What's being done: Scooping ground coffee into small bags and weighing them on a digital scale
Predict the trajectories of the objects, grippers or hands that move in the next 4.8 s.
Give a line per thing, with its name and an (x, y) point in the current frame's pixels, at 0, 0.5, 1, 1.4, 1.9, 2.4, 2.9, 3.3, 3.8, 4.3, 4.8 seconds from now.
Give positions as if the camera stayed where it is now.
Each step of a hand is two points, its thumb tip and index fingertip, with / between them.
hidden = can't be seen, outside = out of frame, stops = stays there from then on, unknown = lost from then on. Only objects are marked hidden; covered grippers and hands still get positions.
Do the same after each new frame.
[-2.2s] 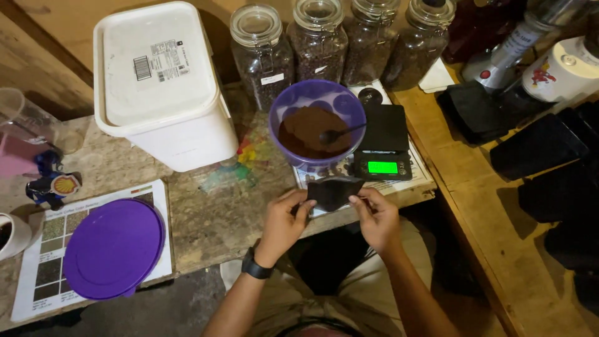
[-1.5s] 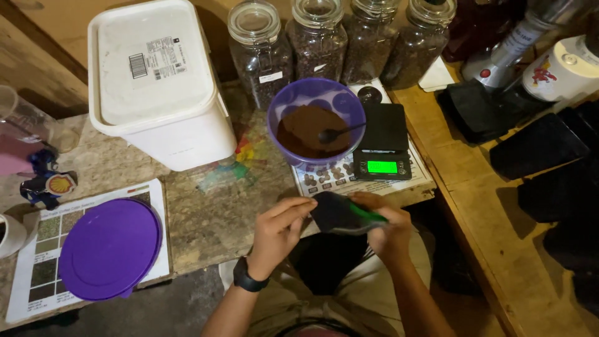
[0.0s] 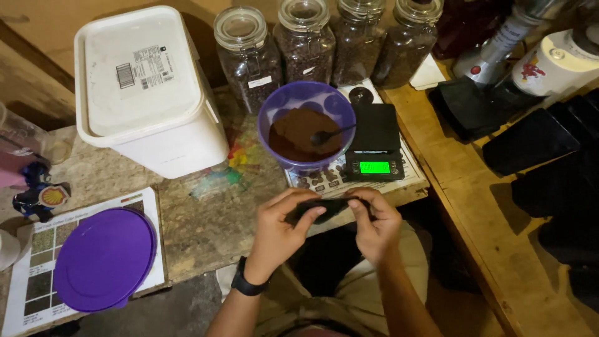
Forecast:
black stand-up pouch: (323, 209) (336, 228) (332, 233) (332, 235) (332, 235) (344, 236) (336, 224) (327, 207) (413, 232) outside outside
left hand: (326, 209)/(323, 200) (336, 219)/(332, 218) (329, 228)/(323, 224) (323, 233)/(318, 230) (319, 226)/(309, 234) (335, 235)/(325, 224) (342, 235)/(338, 217) (322, 213)/(318, 199) (335, 220)/(335, 211) (330, 217)/(328, 208) (322, 213)/(319, 205)
right hand: (354, 199)/(350, 197) (347, 213)/(341, 216) (352, 219)/(346, 221) (357, 223)/(350, 222) (359, 222)/(353, 223) (367, 224)/(359, 224) (360, 218)/(356, 221) (345, 207)/(344, 208) (440, 245)/(438, 240) outside outside

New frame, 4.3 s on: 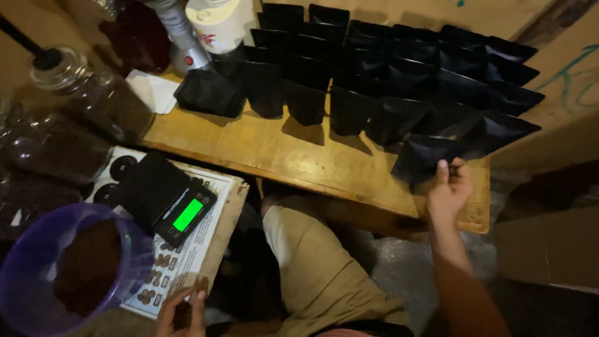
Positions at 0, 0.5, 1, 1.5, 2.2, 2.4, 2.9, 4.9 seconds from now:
black stand-up pouch: (424, 159) (445, 139) (442, 140) (442, 136) (437, 138) (437, 138) (437, 138) hidden
black stand-up pouch: (211, 93) (211, 93) (211, 93) (211, 93) (211, 93) (211, 93) (202, 90) outside
left hand: (201, 293)/(193, 289) (199, 292)/(191, 289) (197, 293)/(190, 289) (197, 292)/(190, 289) (199, 296)/(193, 290) (197, 299)/(195, 294) (190, 300)/(191, 298) unknown
right hand: (446, 163)/(448, 160) (462, 146)/(465, 147) (426, 155)/(459, 146) (429, 153)/(454, 145) (394, 175)/(395, 177) (335, 190)/(326, 175) (209, 119)/(215, 105) (20, 267)/(18, 276)

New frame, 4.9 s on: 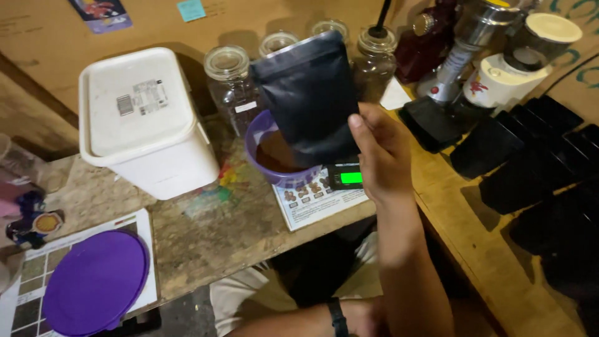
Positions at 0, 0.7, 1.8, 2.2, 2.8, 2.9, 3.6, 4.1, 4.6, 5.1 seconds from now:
black stand-up pouch: (309, 98) (313, 227) (288, 225) (276, 195) (283, 162) (290, 156) (278, 145) (292, 130) stops
right hand: (356, 116)/(348, 119) (336, 210)/(327, 205) (305, 249)/(305, 248) (306, 217)/(311, 224) (304, 171)/(316, 183) (304, 162)/(317, 175) (289, 153)/(294, 151) (309, 140)/(318, 140) (319, 148)/(321, 160) (313, 152)/(312, 158)

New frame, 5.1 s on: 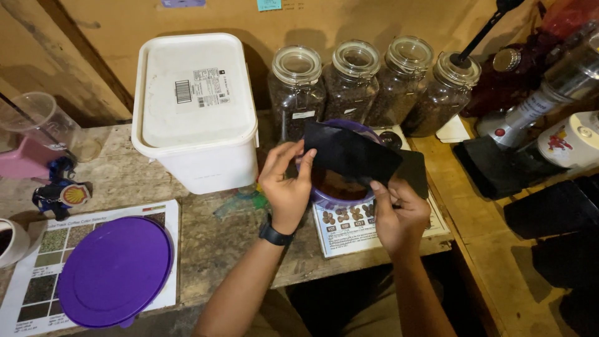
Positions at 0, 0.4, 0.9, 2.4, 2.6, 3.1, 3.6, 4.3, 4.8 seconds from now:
black stand-up pouch: (351, 154) (352, 155) (350, 157) (314, 156) (308, 152) (310, 156) (304, 152) stops
black spoon: hidden hidden hidden hidden hidden (350, 199) (363, 188) (354, 181) (348, 176)
left hand: (313, 151)/(303, 140) (310, 150)/(306, 154) (302, 149)/(303, 151) (339, 174)/(326, 138) (328, 168)/(313, 138) (350, 175)/(328, 141) (340, 164)/(318, 142) (341, 164)/(312, 139) (340, 163)/(308, 135)
right hand: (374, 184)/(372, 191) (374, 183)/(374, 194) (381, 167)/(388, 198) (339, 189)/(341, 196) (334, 195)/(337, 184) (345, 211)/(341, 206) (367, 186)/(369, 188) (358, 171)/(360, 174) (357, 187)/(352, 188)

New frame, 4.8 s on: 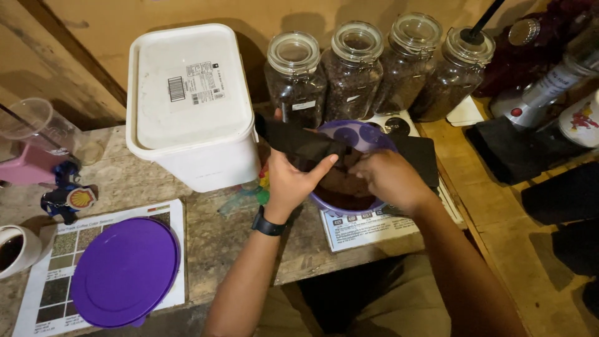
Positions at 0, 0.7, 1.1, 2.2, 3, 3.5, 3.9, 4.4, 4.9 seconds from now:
black stand-up pouch: (299, 142) (304, 144) (306, 144) (335, 136) (304, 133) stops
black spoon: (350, 168) (383, 172) (363, 164) (415, 152) (365, 181) (393, 170) (374, 153) (362, 148) (377, 167)
left hand: (341, 155)/(306, 128) (338, 162)/(307, 134) (339, 162)/(305, 130) (310, 121)/(329, 126) (313, 132)/(322, 134) (321, 136)/(321, 135) (327, 141)/(322, 139) (324, 135)/(327, 137) (320, 135)/(323, 136)
right hand: (362, 178)/(356, 180) (404, 178)/(392, 176) (379, 173)/(367, 169) (444, 163)/(428, 159) (368, 183)/(364, 184) (411, 172)/(411, 167) (392, 160)/(390, 156) (381, 164)/(369, 152) (397, 185)/(393, 180)

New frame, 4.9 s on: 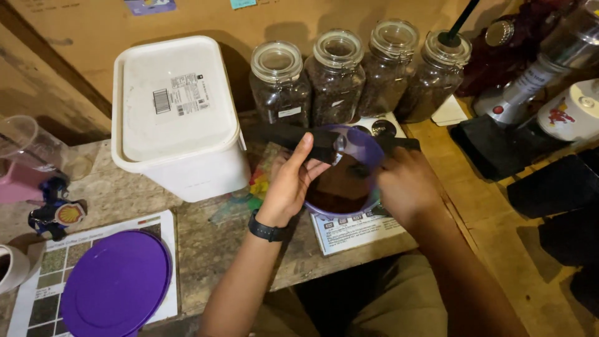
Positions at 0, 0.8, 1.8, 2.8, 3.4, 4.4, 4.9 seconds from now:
black stand-up pouch: (295, 140) (295, 140) (295, 144) (314, 151) (342, 162) (340, 193) (319, 241)
black spoon: (365, 170) (354, 181) (341, 154) hidden (359, 184) stops
left hand: (307, 142)/(311, 142) (308, 139)/(311, 140) (310, 147)/(311, 148) (310, 144)/(330, 143) (302, 152)/(325, 179) (317, 177)/(317, 179) (301, 237)/(298, 234)
right hand: (385, 186)/(381, 182) (365, 184)/(361, 181) (356, 167)/(347, 156) (349, 171)/(350, 163) (395, 160)/(388, 163) (376, 202)/(375, 201) (345, 243)/(346, 243)

